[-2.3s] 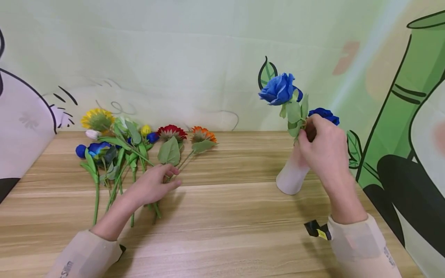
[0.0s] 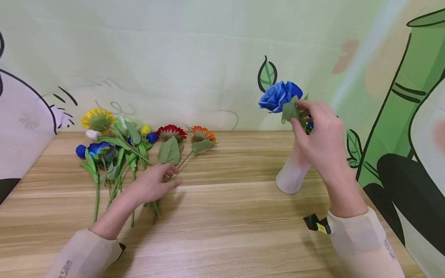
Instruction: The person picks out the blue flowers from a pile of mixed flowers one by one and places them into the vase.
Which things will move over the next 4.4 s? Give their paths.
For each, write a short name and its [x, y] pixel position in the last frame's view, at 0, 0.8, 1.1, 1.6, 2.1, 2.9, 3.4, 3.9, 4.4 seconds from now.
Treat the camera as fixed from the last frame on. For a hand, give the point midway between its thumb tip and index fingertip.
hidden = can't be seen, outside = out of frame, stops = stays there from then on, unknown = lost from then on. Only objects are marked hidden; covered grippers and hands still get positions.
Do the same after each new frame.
light blue rose: [283, 104] [290, 104] [287, 112] [288, 119] [283, 120] [282, 120] [289, 120] stops
right hand: [286, 112] [297, 119] [296, 127] [301, 127] [282, 124] [278, 123] [277, 123] [249, 147] [243, 167]

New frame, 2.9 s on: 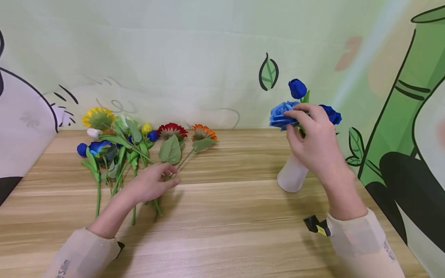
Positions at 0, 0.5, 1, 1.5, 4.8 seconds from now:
right hand: [279, 121] [279, 121] [251, 145] [244, 165] [247, 170]

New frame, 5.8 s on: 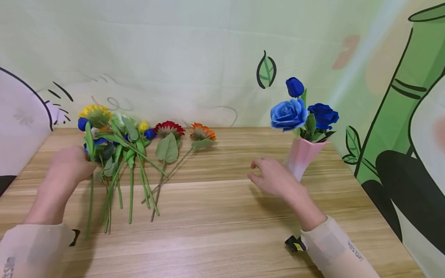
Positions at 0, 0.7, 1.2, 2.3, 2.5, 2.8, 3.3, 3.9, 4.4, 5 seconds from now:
blue tulip: [91, 154] [128, 150] [152, 152] [195, 158] [199, 159] [203, 160] [204, 159] [205, 159] [207, 159] [214, 155]
left hand: [98, 168] [135, 160] [157, 160] [196, 164] [200, 166] [204, 166] [205, 163] [204, 155] [203, 154] [200, 159]
right hand: [245, 169] [244, 170] [241, 171] [213, 182] [207, 183] [203, 178] [204, 178] [205, 178] [207, 175] [215, 169]

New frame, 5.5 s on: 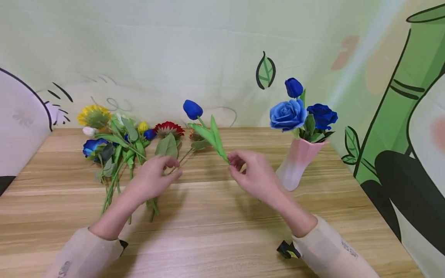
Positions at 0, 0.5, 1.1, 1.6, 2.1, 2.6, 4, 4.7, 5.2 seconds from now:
blue tulip: [221, 151] [220, 150] [217, 149] [215, 153] [216, 154] [221, 152] [258, 115] [289, 94] [284, 113]
left hand: [182, 165] [177, 167] [174, 168] stops
right hand: [225, 162] [230, 158] [231, 154] [232, 154] [235, 151] [240, 149] [272, 123] [291, 118] [290, 127]

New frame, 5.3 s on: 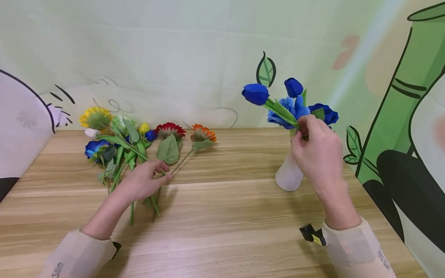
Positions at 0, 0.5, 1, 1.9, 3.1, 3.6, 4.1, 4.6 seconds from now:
blue tulip: [283, 114] [289, 115] [288, 119] [290, 120] [295, 117] [293, 117] stops

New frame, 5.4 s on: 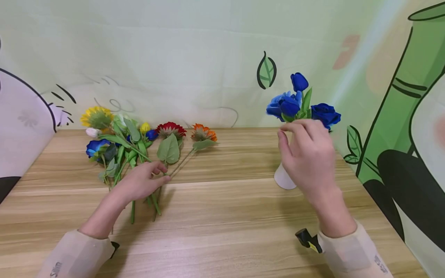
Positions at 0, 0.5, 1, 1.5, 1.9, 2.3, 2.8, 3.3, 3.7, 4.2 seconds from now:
left hand: [172, 172] [171, 173] [170, 171] [157, 162] [142, 158] [140, 160] [140, 167] unknown
right hand: [274, 130] [246, 158] [242, 171] [244, 171] [245, 171] [245, 171] stops

